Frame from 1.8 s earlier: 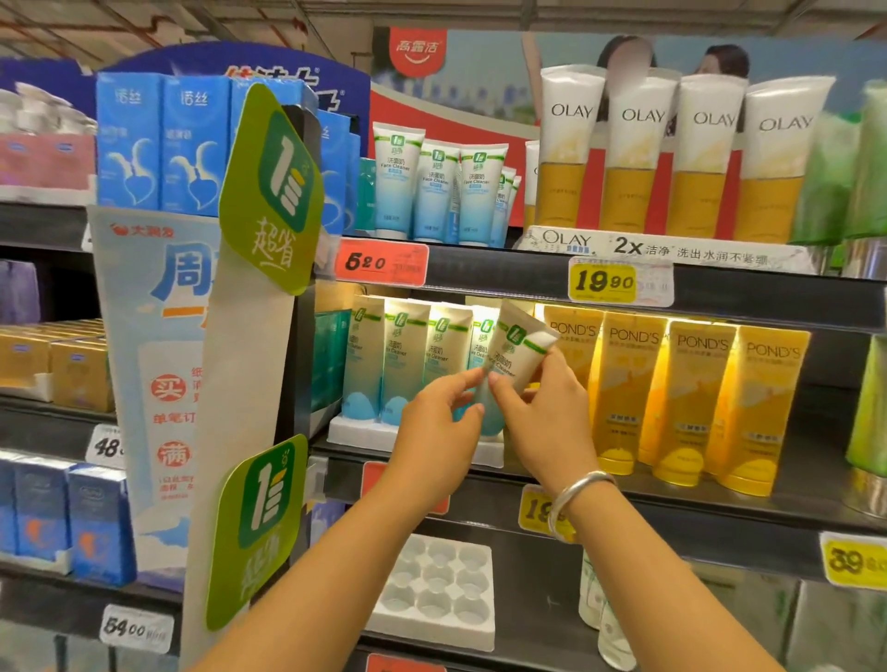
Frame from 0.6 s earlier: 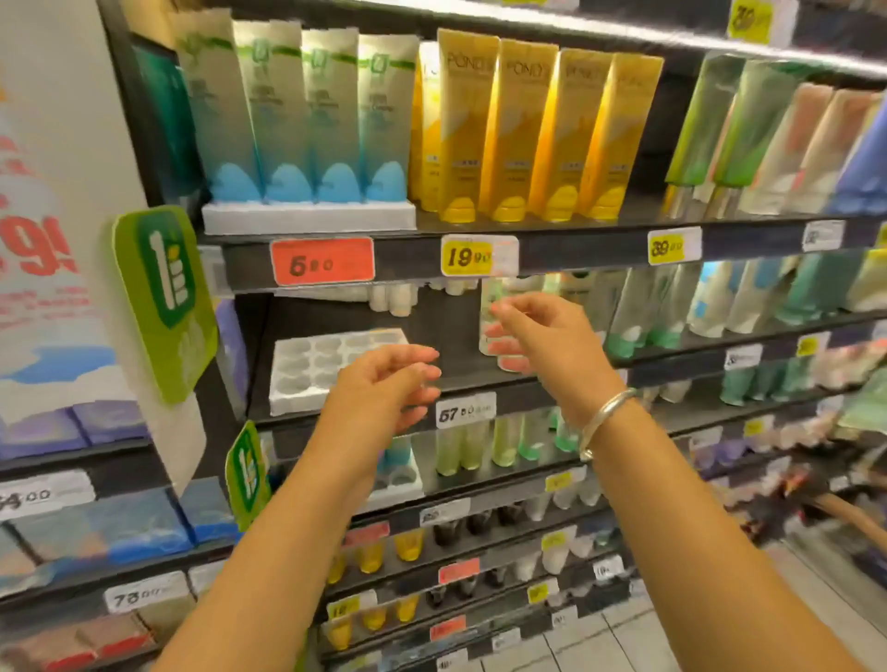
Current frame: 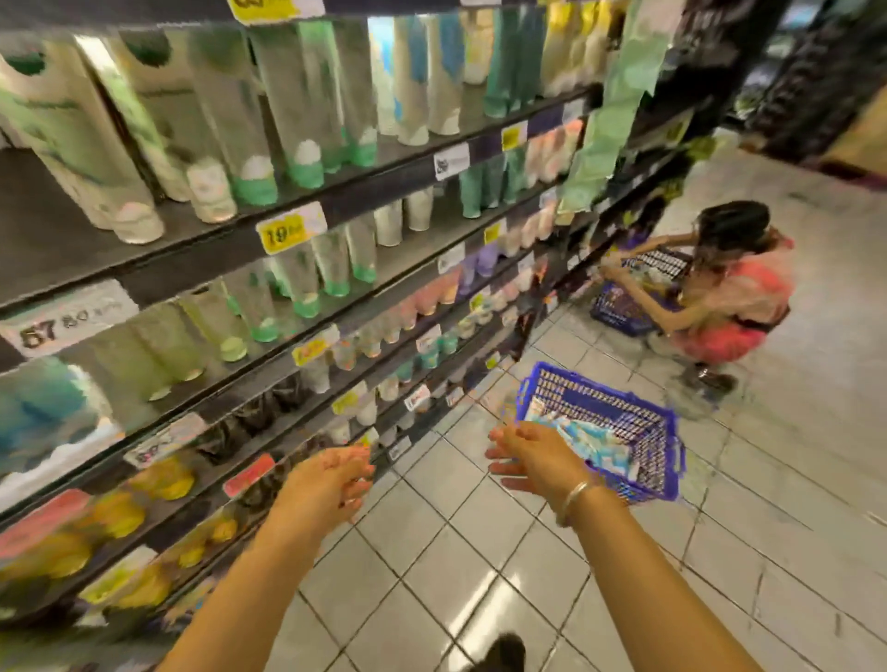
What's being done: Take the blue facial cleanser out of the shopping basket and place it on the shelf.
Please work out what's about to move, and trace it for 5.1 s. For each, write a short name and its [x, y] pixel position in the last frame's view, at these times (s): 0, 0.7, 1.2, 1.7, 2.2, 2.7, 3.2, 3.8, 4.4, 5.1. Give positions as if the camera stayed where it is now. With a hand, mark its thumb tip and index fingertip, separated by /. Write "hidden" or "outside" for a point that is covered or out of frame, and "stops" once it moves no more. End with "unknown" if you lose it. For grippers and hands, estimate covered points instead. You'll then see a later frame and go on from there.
blue and white facial cleanser tube: hidden [598, 478] [598, 478] [598, 478] [598, 482] [622, 490] [640, 430] [672, 304] [671, 276] [620, 310]
blue and white facial cleanser tube: hidden [571, 471] [571, 471] [571, 471] [572, 472] [580, 473] [603, 405] [616, 297] [618, 308] [596, 408]
left hand: [360, 461]/[371, 457] [588, 415]/[597, 414] [617, 378]/[623, 376] [584, 441]/[589, 436] [570, 478]/[562, 472] [586, 481]/[580, 478] [603, 399]/[610, 409] [613, 283]/[627, 302] [622, 294]/[623, 306] [624, 396]/[571, 397]
right hand: [491, 432]/[488, 441] [703, 457]/[702, 457] [684, 409]/[688, 403] [627, 467]/[626, 462] [591, 474]/[597, 485] [612, 482]/[616, 486] [629, 425]/[633, 422] [660, 301]/[663, 301] [661, 273]/[661, 273] [612, 304]/[603, 300]

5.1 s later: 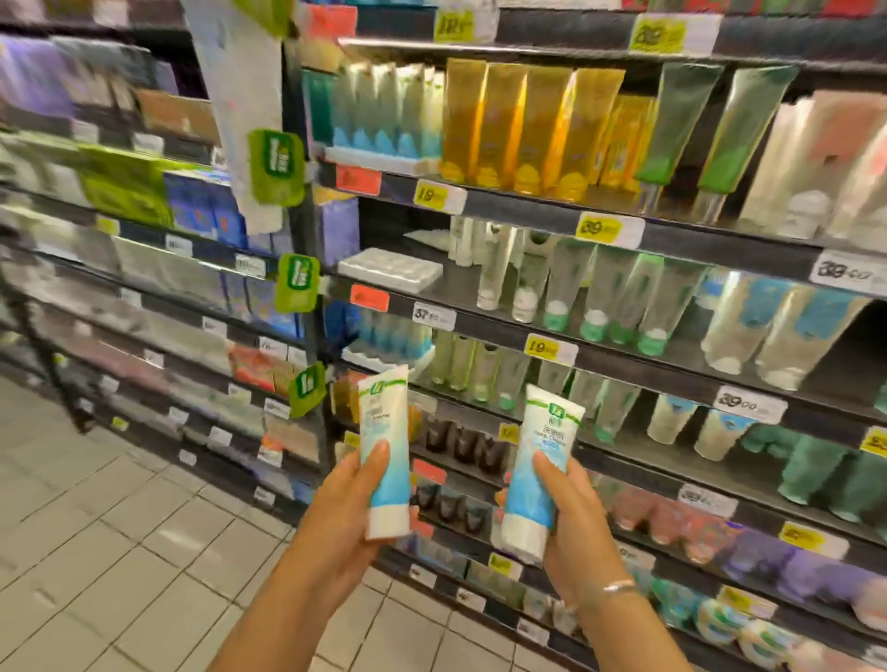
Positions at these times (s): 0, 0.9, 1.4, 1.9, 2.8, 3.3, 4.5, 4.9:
blue and white facial cleanser tube: [539, 471] [357, 286] [353, 210] [341, 212] [336, 220] stops
blue and white facial cleanser tube: [385, 452] [246, 307] [286, 244] [285, 235] [291, 233] [329, 220] [342, 218] [310, 190]
left hand: [390, 450]/[401, 449] [252, 311]/[270, 312] [291, 248]/[298, 248] [291, 239]/[298, 238] [300, 237]/[299, 236] [340, 227]/[338, 220] [331, 252]/[336, 252] [321, 228]/[323, 224]
right hand: [530, 454]/[526, 443] [355, 281]/[351, 277] [349, 207]/[349, 201] [339, 208]/[341, 202] [341, 218]/[344, 222] [339, 212]/[337, 215] [346, 213]/[351, 217] [364, 218]/[358, 216]

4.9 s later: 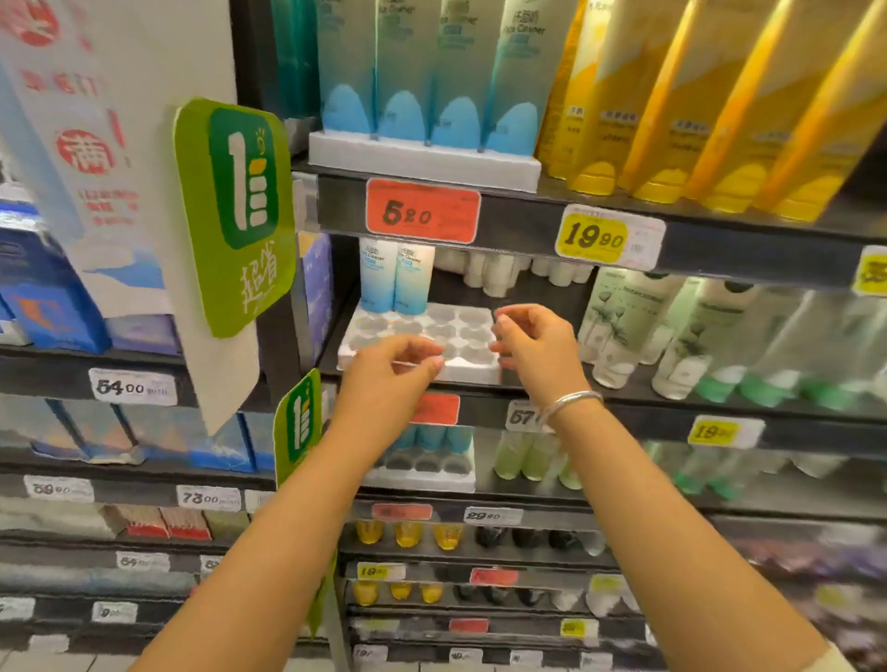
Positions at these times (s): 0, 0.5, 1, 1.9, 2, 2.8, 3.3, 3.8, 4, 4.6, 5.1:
left hand: [439, 354]/[447, 350] [524, 607]/[538, 614] outside outside outside outside outside outside outside outside outside
right hand: [500, 320]/[492, 317] outside outside outside outside outside outside outside outside outside outside

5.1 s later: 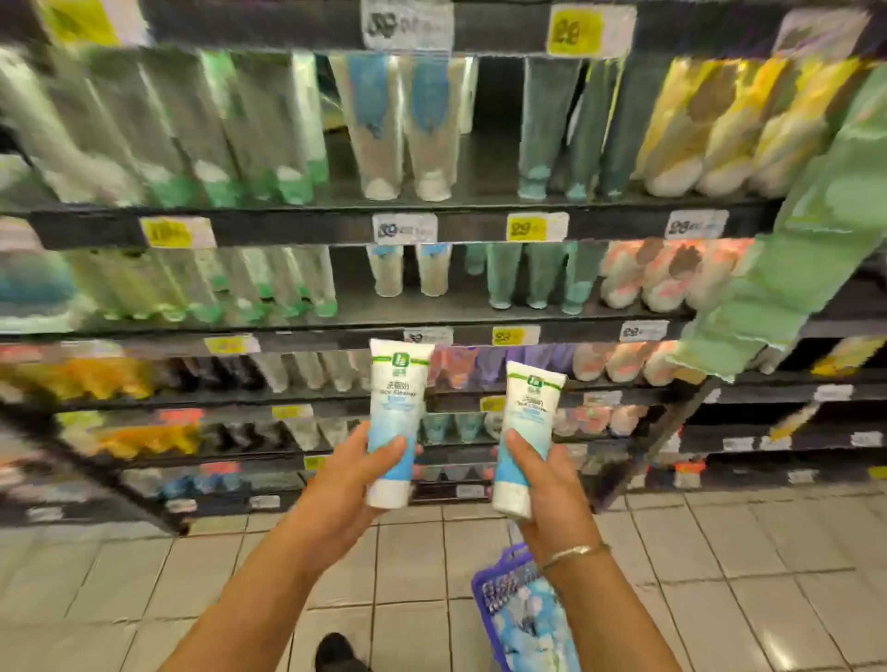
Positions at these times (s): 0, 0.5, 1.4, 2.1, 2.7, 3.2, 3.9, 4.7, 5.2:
blue and white facial cleanser tube: [524, 436] [140, 399] outside outside outside outside stops
blue and white facial cleanser tube: [395, 423] outside outside outside outside outside outside outside outside
left hand: [403, 448]/[413, 427] outside outside outside outside outside outside outside outside
right hand: [501, 437]/[501, 434] [115, 401]/[131, 395] outside outside outside outside outside outside outside

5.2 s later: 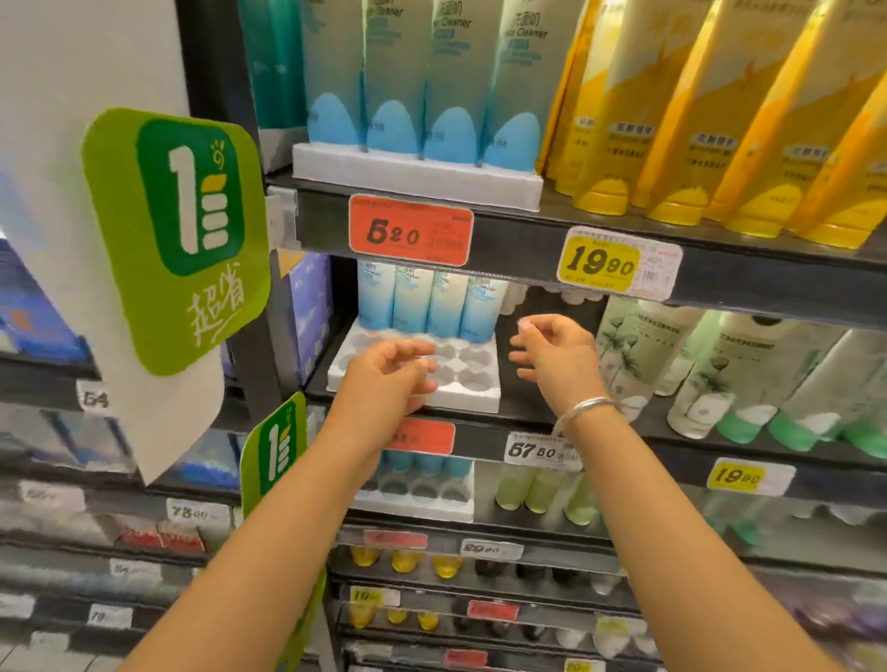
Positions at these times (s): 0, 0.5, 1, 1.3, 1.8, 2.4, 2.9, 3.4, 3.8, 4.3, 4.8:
left hand: [430, 357]/[440, 343] [425, 536]/[437, 535] outside outside outside outside outside outside outside outside outside
right hand: [519, 317]/[517, 323] [557, 537]/[543, 548] outside outside outside outside outside outside outside outside outside

